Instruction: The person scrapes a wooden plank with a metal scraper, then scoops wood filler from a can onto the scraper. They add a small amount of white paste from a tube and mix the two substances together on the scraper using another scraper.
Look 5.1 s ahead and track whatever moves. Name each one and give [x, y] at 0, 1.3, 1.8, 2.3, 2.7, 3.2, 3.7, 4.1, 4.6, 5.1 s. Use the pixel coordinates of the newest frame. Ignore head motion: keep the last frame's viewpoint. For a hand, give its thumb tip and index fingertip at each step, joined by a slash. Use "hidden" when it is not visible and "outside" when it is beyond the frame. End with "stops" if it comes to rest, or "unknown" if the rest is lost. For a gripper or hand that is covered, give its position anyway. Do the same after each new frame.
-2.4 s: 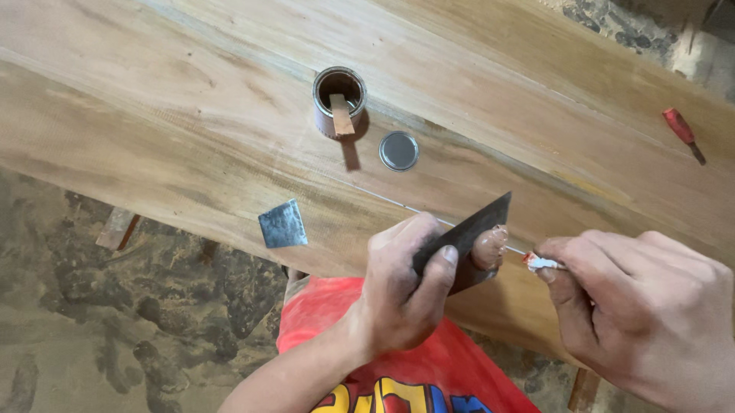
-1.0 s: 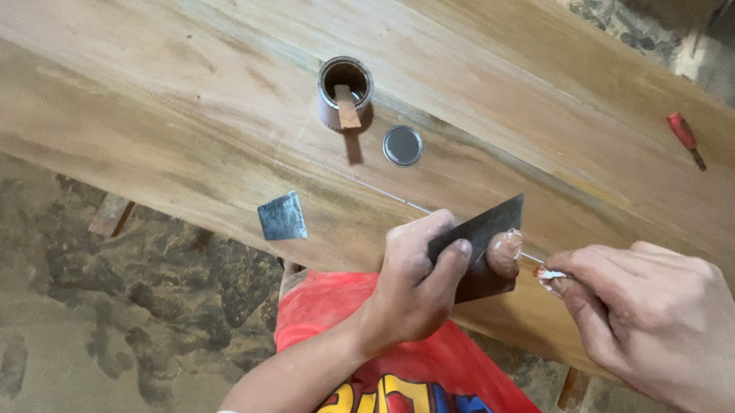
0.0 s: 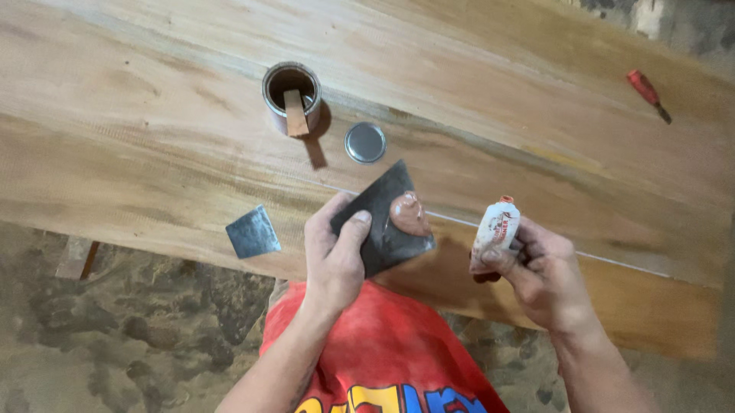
large metal scraper with filler: [387, 220] [380, 223] [372, 169] [373, 200] [396, 217] [431, 233] [439, 235] [435, 233] [438, 228] [431, 224]
small white paste tube: [495, 234] [469, 219] [469, 203] [470, 187] [471, 213] [506, 231] [512, 236] [524, 218] [515, 228] [510, 226]
left hand: [364, 215]/[376, 214] [352, 215]/[343, 198] [359, 179]/[360, 167] [350, 196]/[353, 179] [376, 218]/[366, 232] [409, 236]/[398, 250] [422, 242]/[414, 255] [414, 235]/[409, 247] [420, 231]/[412, 243] [413, 228]/[409, 249]
right hand: [485, 255]/[484, 240] [477, 231]/[486, 202] unknown

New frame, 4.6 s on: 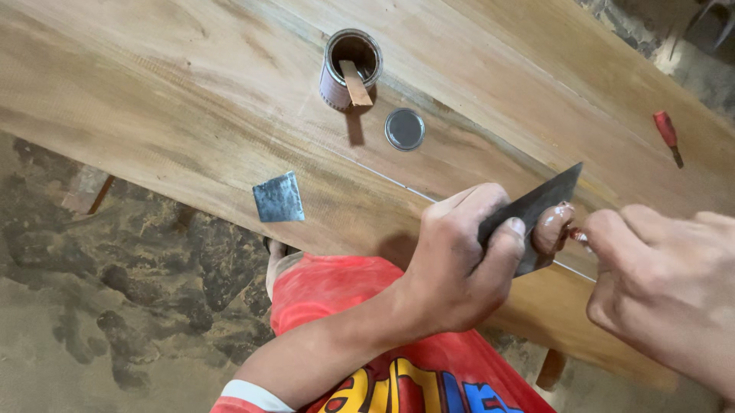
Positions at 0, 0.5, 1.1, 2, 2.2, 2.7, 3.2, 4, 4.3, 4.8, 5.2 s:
large metal scraper with filler: [533, 221] [530, 216] [502, 201] [184, 203] [156, 201] [150, 153] [246, 213] [255, 233] [238, 206] [261, 184] [254, 203]
small metal scraper: [278, 198] [278, 198] [278, 198] [278, 198] [278, 198] [258, 206] [289, 212] [336, 222] [343, 198] [397, 163] [394, 167]
small white paste tube: [580, 237] [577, 234] [578, 252] [378, 194] [352, 164] [359, 169] [359, 169] [359, 169] [360, 172] [398, 133] [393, 133]
left hand: [512, 222]/[497, 233] [510, 217]/[496, 238] [480, 194]/[470, 209] [148, 209]/[155, 204] [122, 211]/[127, 198] [103, 153]/[109, 139] [224, 219]/[231, 203] [235, 233]/[245, 212] [218, 207]/[226, 189] [241, 188]/[243, 173] [234, 214]/[235, 196]
right hand: [607, 266]/[609, 253] [604, 260]/[594, 248] [610, 266]/[594, 254] [372, 201]/[380, 186] [348, 167]/[364, 147] [249, 238]/[275, 197] [308, 273]/[304, 260] [333, 201]/[352, 186] [345, 179]/[370, 171] [390, 153]/[426, 131] [380, 151]/[412, 127]

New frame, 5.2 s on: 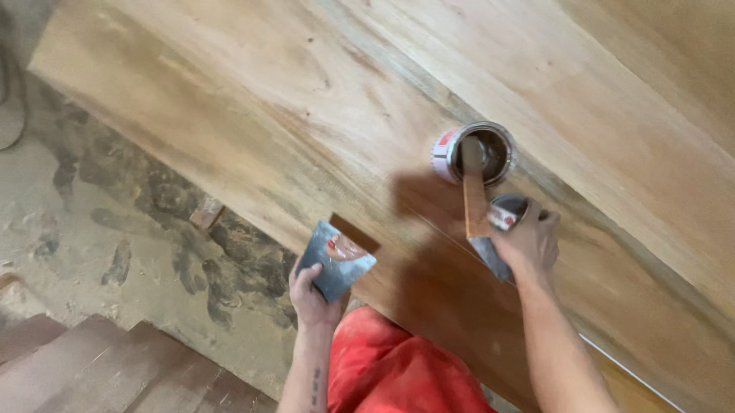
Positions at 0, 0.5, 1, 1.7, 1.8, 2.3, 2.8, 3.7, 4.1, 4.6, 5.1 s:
large metal scraper with filler: [336, 260] [296, 244] [219, 213] [413, 338] [427, 361] outside [447, 409] [437, 376] [409, 372] [371, 373] [333, 360]
small metal scraper: [491, 255] [381, 242] [370, 206] outside outside outside outside outside outside outside outside
small white paste tube: [502, 217] [380, 205] [369, 82] stops
round metal can lid: [510, 209] [396, 198] [394, 109] stops
left hand: [316, 270]/[321, 248] [273, 254]/[281, 229] [197, 223]/[203, 194] [388, 309]/[419, 295] [408, 333]/[438, 320] [422, 401]/[461, 376] [436, 384]/[465, 371] [425, 362]/[453, 350] [393, 356]/[409, 352] [351, 367]/[369, 355] [311, 365]/[330, 345]
right hand: [481, 222]/[528, 201] [377, 219]/[419, 184] [378, 181]/[407, 165] outside/[573, 405] outside outside outside outside outside outside outside

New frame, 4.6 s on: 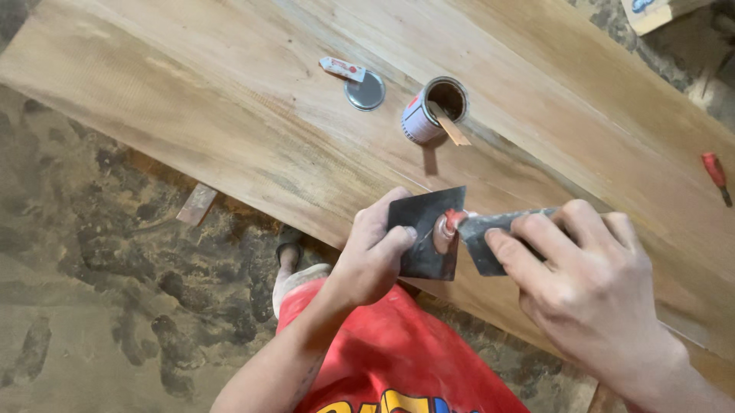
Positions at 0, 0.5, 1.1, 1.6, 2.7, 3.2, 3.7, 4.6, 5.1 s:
large metal scraper with filler: [425, 233] [396, 218] [390, 214] [386, 224] [382, 228] [376, 229] [373, 223] [375, 225] [379, 227]
small metal scraper: [498, 239] [455, 253] [439, 249] [451, 230] [455, 229] [448, 253] [434, 259] [430, 268] [427, 250]
left hand: [408, 231]/[418, 222] [380, 223]/[388, 212] [371, 221]/[382, 211] [366, 229]/[376, 215] [362, 230]/[368, 221] [358, 232]/[371, 218] [356, 234]/[370, 218] [357, 236]/[369, 225] [359, 236]/[374, 223]
right hand: [530, 271]/[499, 240] [470, 285]/[443, 248] [464, 282]/[429, 244] [475, 268]/[441, 233] [481, 257]/[437, 230] [466, 266]/[430, 248] [458, 284]/[417, 251] [453, 298]/[415, 258] [464, 284]/[426, 247]

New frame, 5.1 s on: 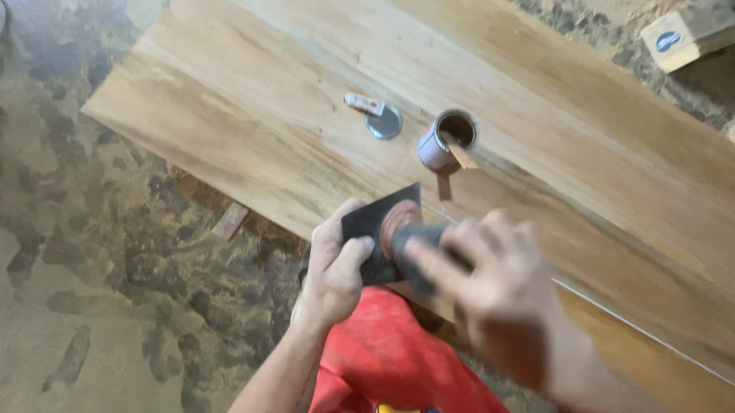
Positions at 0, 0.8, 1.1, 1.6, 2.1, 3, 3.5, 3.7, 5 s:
large metal scraper with filler: [382, 234] [378, 237] [378, 248] [401, 257] [427, 264] [427, 235] [435, 283] [437, 287] [441, 267]
small metal scraper: [423, 252] [437, 236] [475, 265] [484, 291] [486, 301] [477, 322] [539, 279] [534, 285] [491, 308]
left hand: [364, 240]/[378, 230] [358, 244]/[371, 231] [346, 238]/[366, 212] [369, 236]/[402, 216] [398, 243]/[425, 225] [402, 229]/[411, 210] [417, 259]/[443, 243] [416, 266]/[440, 238] [424, 268]/[435, 254]
right hand: [458, 287]/[421, 249] [455, 272]/[424, 235] [491, 276]/[465, 257] [473, 331]/[466, 302] [488, 292]/[478, 263] [485, 328]/[496, 309] [535, 272]/[553, 240] [530, 278]/[545, 242] [519, 347]/[488, 295]

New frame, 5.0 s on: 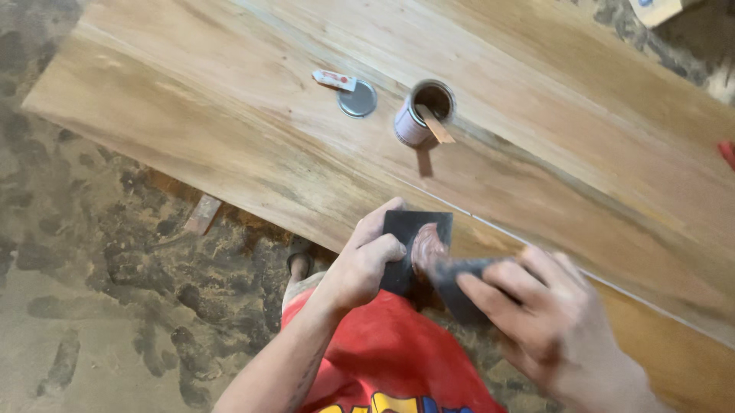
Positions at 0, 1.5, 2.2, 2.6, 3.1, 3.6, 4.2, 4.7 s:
large metal scraper with filler: [416, 248] [415, 253] [417, 259] [416, 261] [414, 263] [417, 258] stops
small metal scraper: [466, 287] [492, 270] [467, 284] [489, 284] [479, 295] [465, 303] [486, 292] [468, 302]
right hand: [496, 323]/[462, 274] [508, 290]/[474, 262] [505, 308]/[468, 279] [509, 299]/[474, 275] [506, 324]/[466, 288] [511, 325]/[466, 284] [492, 323]/[471, 283] [503, 328]/[457, 288]

